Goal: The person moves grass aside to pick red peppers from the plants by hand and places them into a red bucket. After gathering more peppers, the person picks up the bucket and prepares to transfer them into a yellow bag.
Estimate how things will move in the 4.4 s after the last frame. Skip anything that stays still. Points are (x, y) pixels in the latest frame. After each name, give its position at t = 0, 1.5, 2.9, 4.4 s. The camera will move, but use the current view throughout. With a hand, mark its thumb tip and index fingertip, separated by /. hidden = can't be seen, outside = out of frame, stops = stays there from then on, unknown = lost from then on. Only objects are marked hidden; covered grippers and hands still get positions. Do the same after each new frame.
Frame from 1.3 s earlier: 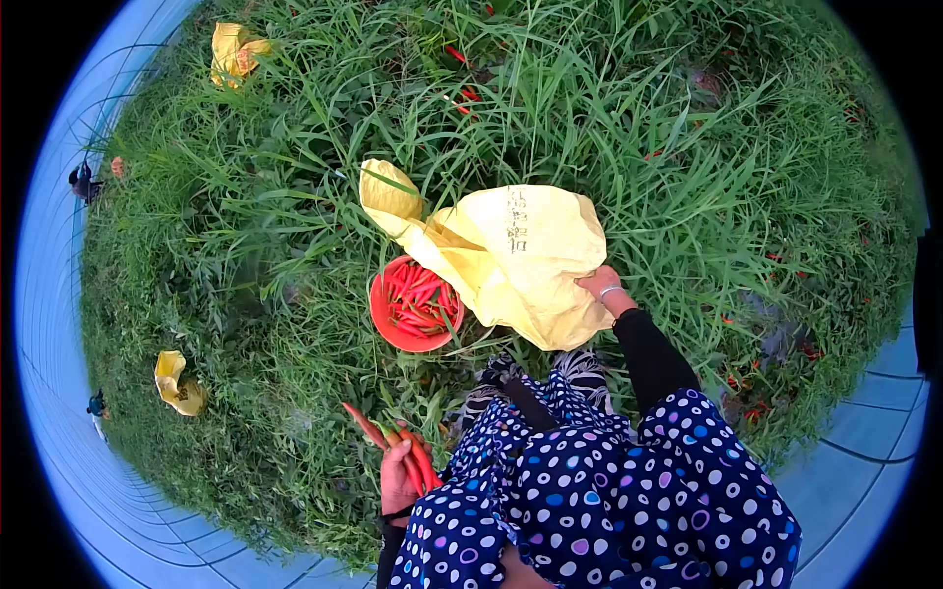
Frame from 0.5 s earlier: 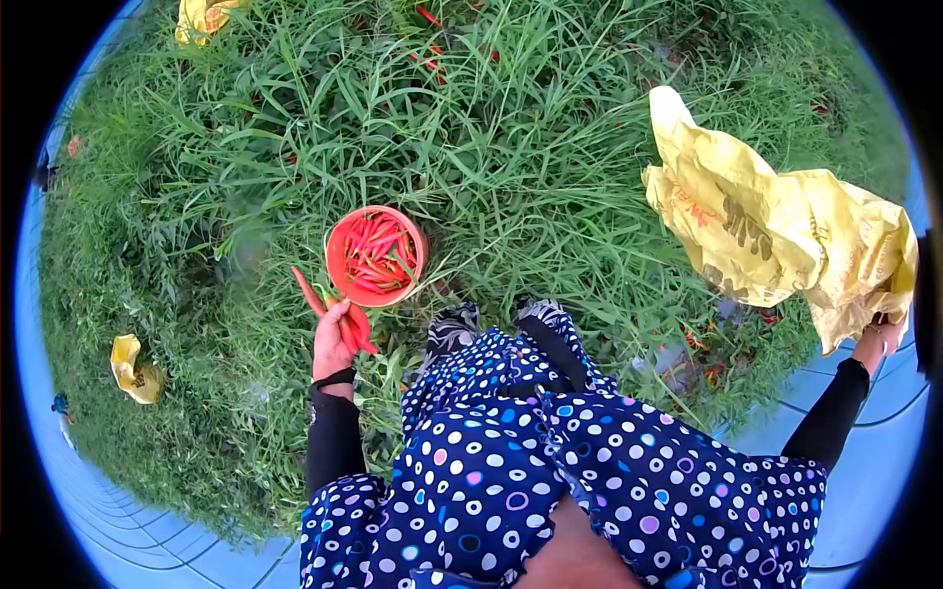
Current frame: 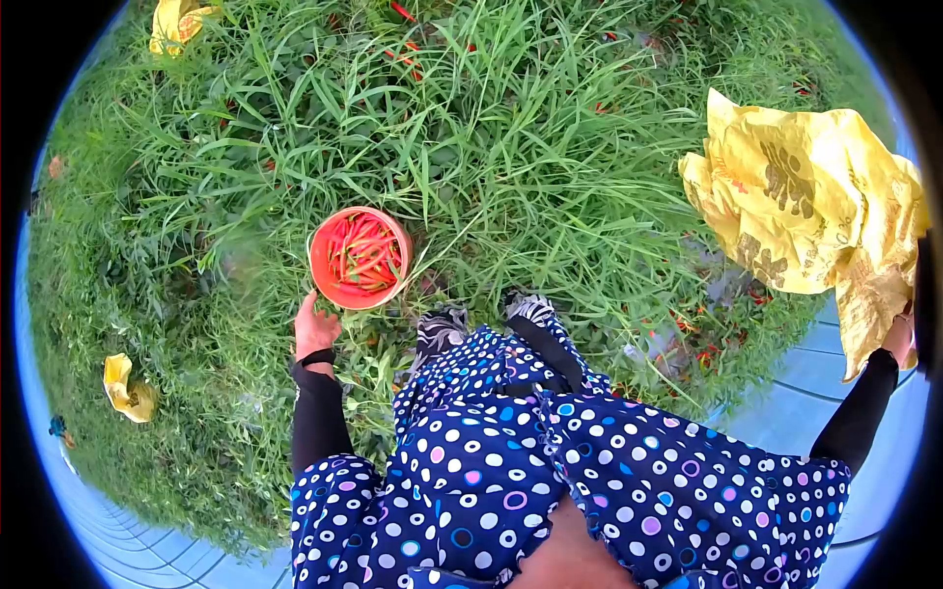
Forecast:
yellow woven bag: (810, 206) (682, 228) (589, 166) (589, 166)
left hand: (311, 291)/(309, 304) (315, 353)/(321, 352) (451, 251)/(443, 246) (385, 290)/(380, 287)
right hand: (916, 314)/(915, 308) (684, 306)/(677, 310) (615, 218)/(606, 211) (454, 218)/(450, 218)

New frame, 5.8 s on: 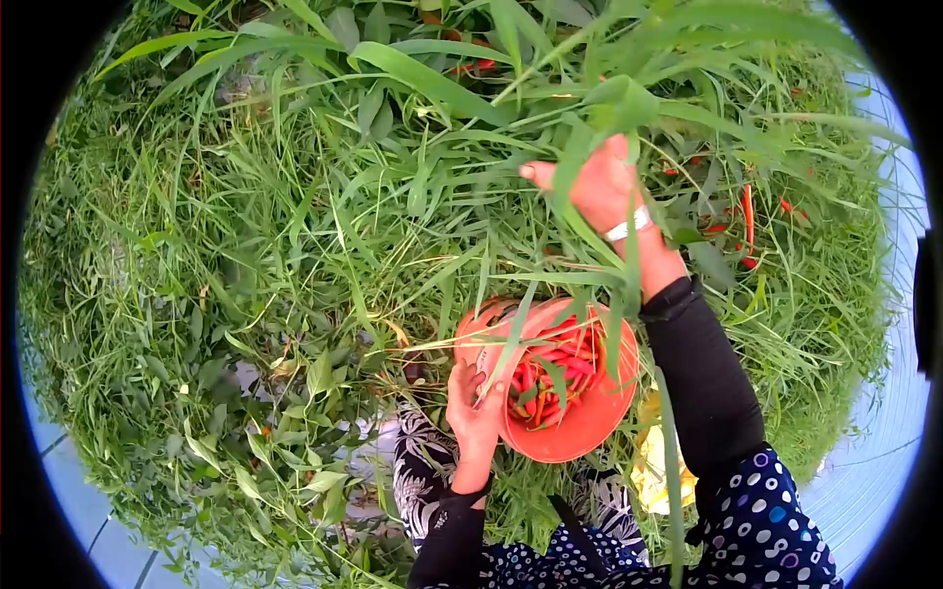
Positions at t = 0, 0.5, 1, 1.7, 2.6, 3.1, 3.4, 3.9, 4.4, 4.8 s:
clump of long grass: (567, 162) (323, 388) (300, 381) (303, 307) (314, 266) (350, 285) (330, 278) (263, 247) stops
leafy pepper branch: hidden hidden (473, 120) (473, 120) (473, 120) (473, 120) (473, 120) (473, 120) (446, 130) (463, 226)
left hand: (499, 388)/(464, 363) (449, 385)/(395, 350) (355, 397)/(330, 385) (286, 394)/(282, 382) (303, 372)/(305, 356) (324, 359)/(329, 342) (328, 353)/(332, 337) (348, 351)/(349, 333) (357, 347)/(356, 326) (396, 337)/(350, 315)
right hand: (527, 177)/(561, 114) (279, 534)/(275, 518) (314, 558)/(279, 531) (363, 364)/(370, 320) (339, 300)/(349, 274) (359, 313)/(375, 301) (367, 318)/(371, 314) (457, 272)/(460, 231) (443, 141)/(446, 130) (518, 288)/(511, 275)

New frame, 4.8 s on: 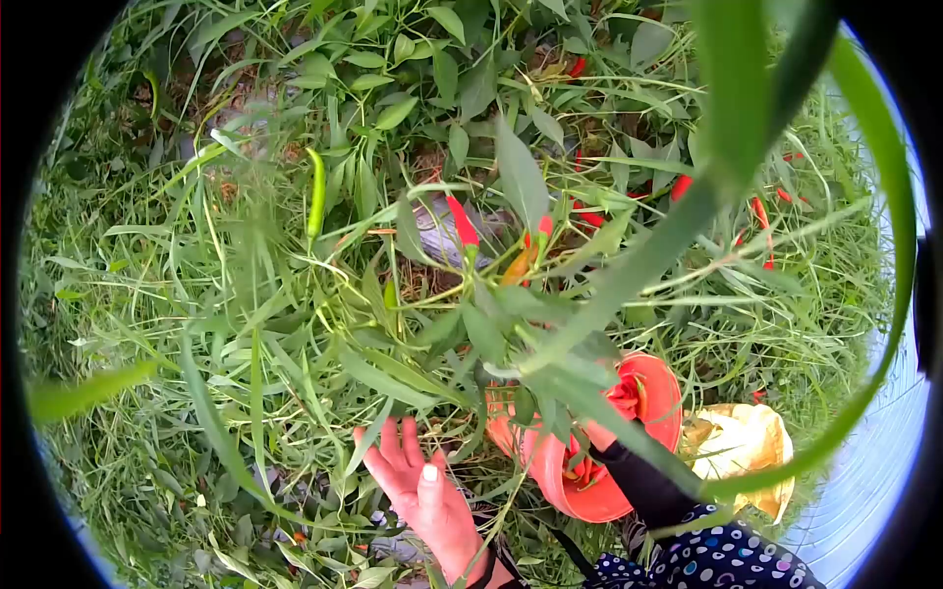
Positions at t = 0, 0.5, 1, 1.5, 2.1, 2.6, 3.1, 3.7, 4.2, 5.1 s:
leafy pepper branch: (471, 302) (502, 322) (522, 360) (532, 379) (547, 385) (547, 396) (545, 406) (537, 405) (537, 411) (517, 377)
red chili pepper: hidden hidden hidden hidden (820, 407) (587, 474) hidden hidden hidden hidden
red chili pepper: (544, 228) (544, 228) (544, 228) (544, 228) (544, 228) (544, 228) (544, 228) (547, 297) (597, 373) hidden
left hand: (426, 462)/(362, 433) (512, 418)/(495, 390) (556, 429)/(556, 415) (565, 434)/(572, 418) (567, 431)/(567, 421) (547, 430)/(556, 417) (518, 430)/(529, 430) (533, 428)/(541, 430) stops
right hand: (548, 364)/(536, 349) (577, 377)/(556, 358) (613, 396)/(594, 375) (604, 430)/(596, 407) (840, 340)/(821, 341) (583, 452)/(579, 461) (556, 494)/(552, 484) (550, 313)/(560, 280) (594, 370)/(596, 350) (538, 428)/(536, 422)

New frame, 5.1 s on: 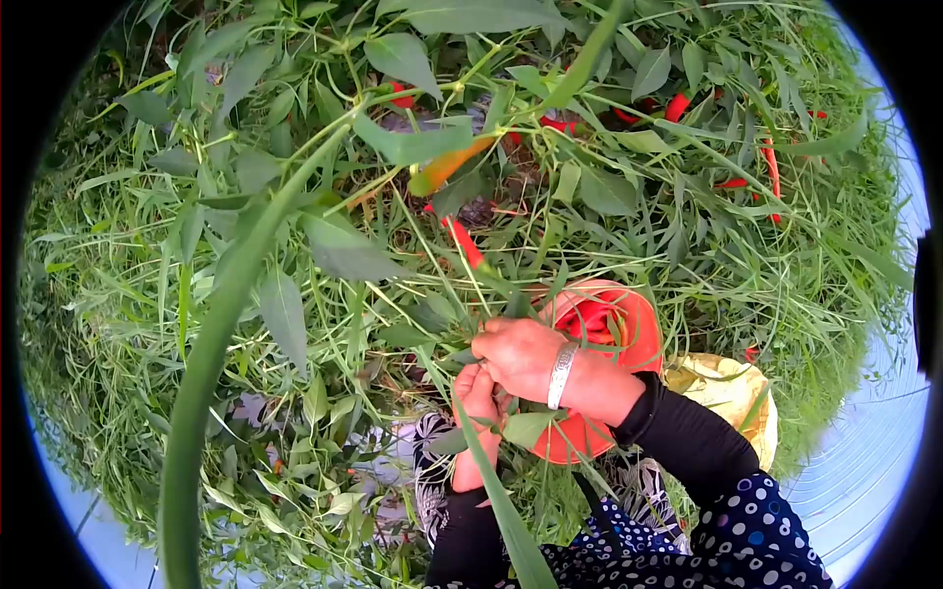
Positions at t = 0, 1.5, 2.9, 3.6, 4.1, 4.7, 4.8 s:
leafy pepper branch: (471, 302) (428, 320) (416, 293) (455, 310) (463, 322) (491, 304) (494, 303)
red chili pepper: (461, 240) hidden hidden (413, 158) (505, 260) (608, 398) (608, 398)
left hand: (486, 360)/(495, 360) (429, 381)/(424, 369) (406, 378)/(413, 370) (422, 375)/(433, 361) (442, 382)/(456, 362) (506, 385)/(501, 349) (521, 386)/(504, 341)
right hand: (489, 359)/(487, 353) (417, 192)/(410, 186) unknown

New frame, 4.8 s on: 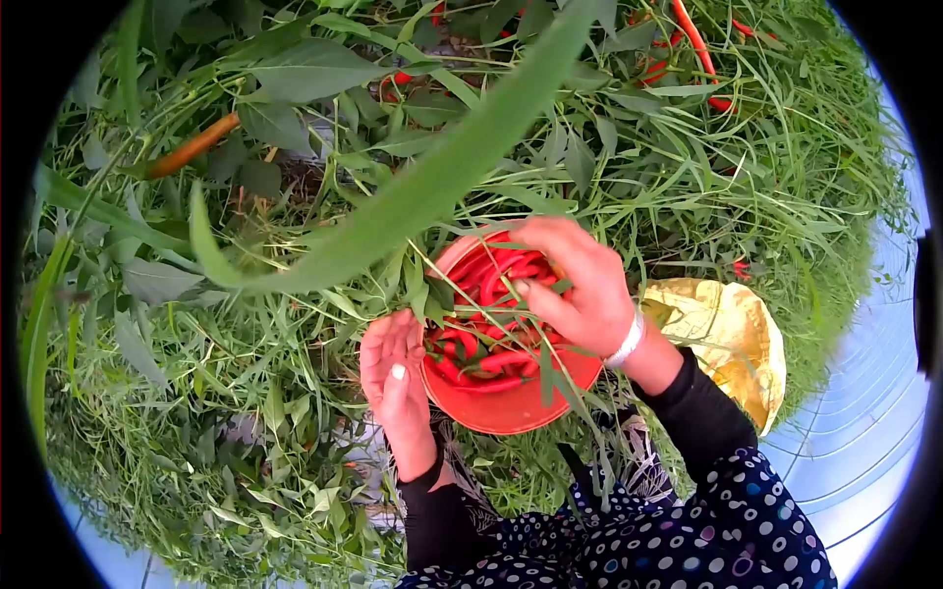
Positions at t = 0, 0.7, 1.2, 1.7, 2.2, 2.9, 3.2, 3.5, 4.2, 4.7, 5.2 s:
red plastic bucket: (504, 331) (512, 327) (508, 326) (508, 326) (508, 326) (503, 328) (507, 330) (504, 346) (614, 400) (307, 320) (285, 300)
leafy pepper branch: (361, 280) (367, 216) (367, 216) hidden hidden hidden hidden hidden hidden hidden hidden
left hand: (398, 366)/(382, 318) (445, 342)/(412, 306) (439, 354)/(412, 328) (397, 326)/(390, 313) (392, 426)/(385, 402) (441, 380)/(396, 353) (433, 385)/(400, 368) (435, 417)/(417, 402) (464, 558)/(439, 525) (233, 405)/(234, 389) (213, 369)/(216, 361)
right hand: (529, 286)/(524, 239) (566, 234)/(553, 223) (570, 268)/(556, 255) (567, 270)/(554, 260) (607, 262)/(596, 242) (477, 334)/(460, 307) (591, 297)/(598, 267) (591, 342)/(586, 323) (764, 456)/(761, 424) (429, 295)/(435, 280) (405, 276)/(415, 254)

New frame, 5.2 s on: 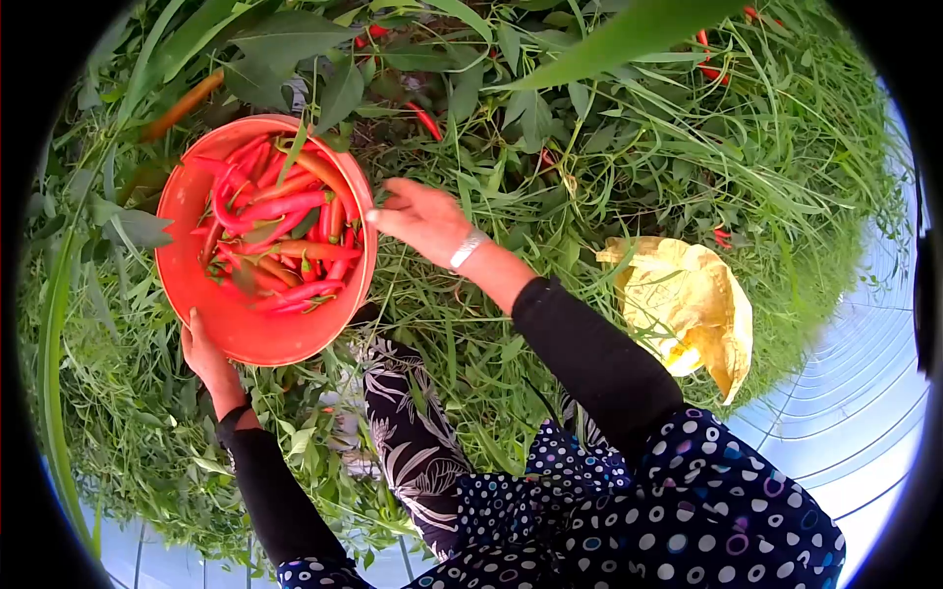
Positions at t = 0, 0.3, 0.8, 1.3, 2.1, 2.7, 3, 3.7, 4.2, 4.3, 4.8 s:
orange-tipped red chili pepper: (547, 158) (547, 158) (574, 204) (565, 293) (436, 287) (432, 289) (428, 287) (437, 278) (464, 273) (468, 272) (476, 269)
red chili pepper: hidden hidden hidden hidden hidden hidden hidden (541, 229) (509, 271) (508, 268) (491, 289)
dark red chili pepper: hidden hidden hidden hidden hidden hidden hidden hidden (528, 247) (526, 253) (516, 267)
left hand: (195, 311)/(198, 304) (249, 351)/(224, 347) (430, 317)/(397, 300) (501, 315)/(504, 305) (457, 307)/(465, 301) (456, 305)/(461, 299) (451, 303)/(457, 297) (457, 296)/(464, 290) (478, 299)/(484, 287) (485, 301)/(491, 285) (506, 299)/(507, 283)
right hand: (382, 210)/(393, 190) (570, 170)/(590, 150) (607, 227)/(599, 206) (605, 312)/(607, 293) (555, 191)/(555, 180) (563, 203)/(568, 201) (556, 202)/(563, 195) (556, 269)/(553, 250) (566, 297)/(565, 282) (565, 299)/(561, 283) (508, 364)/(501, 358)

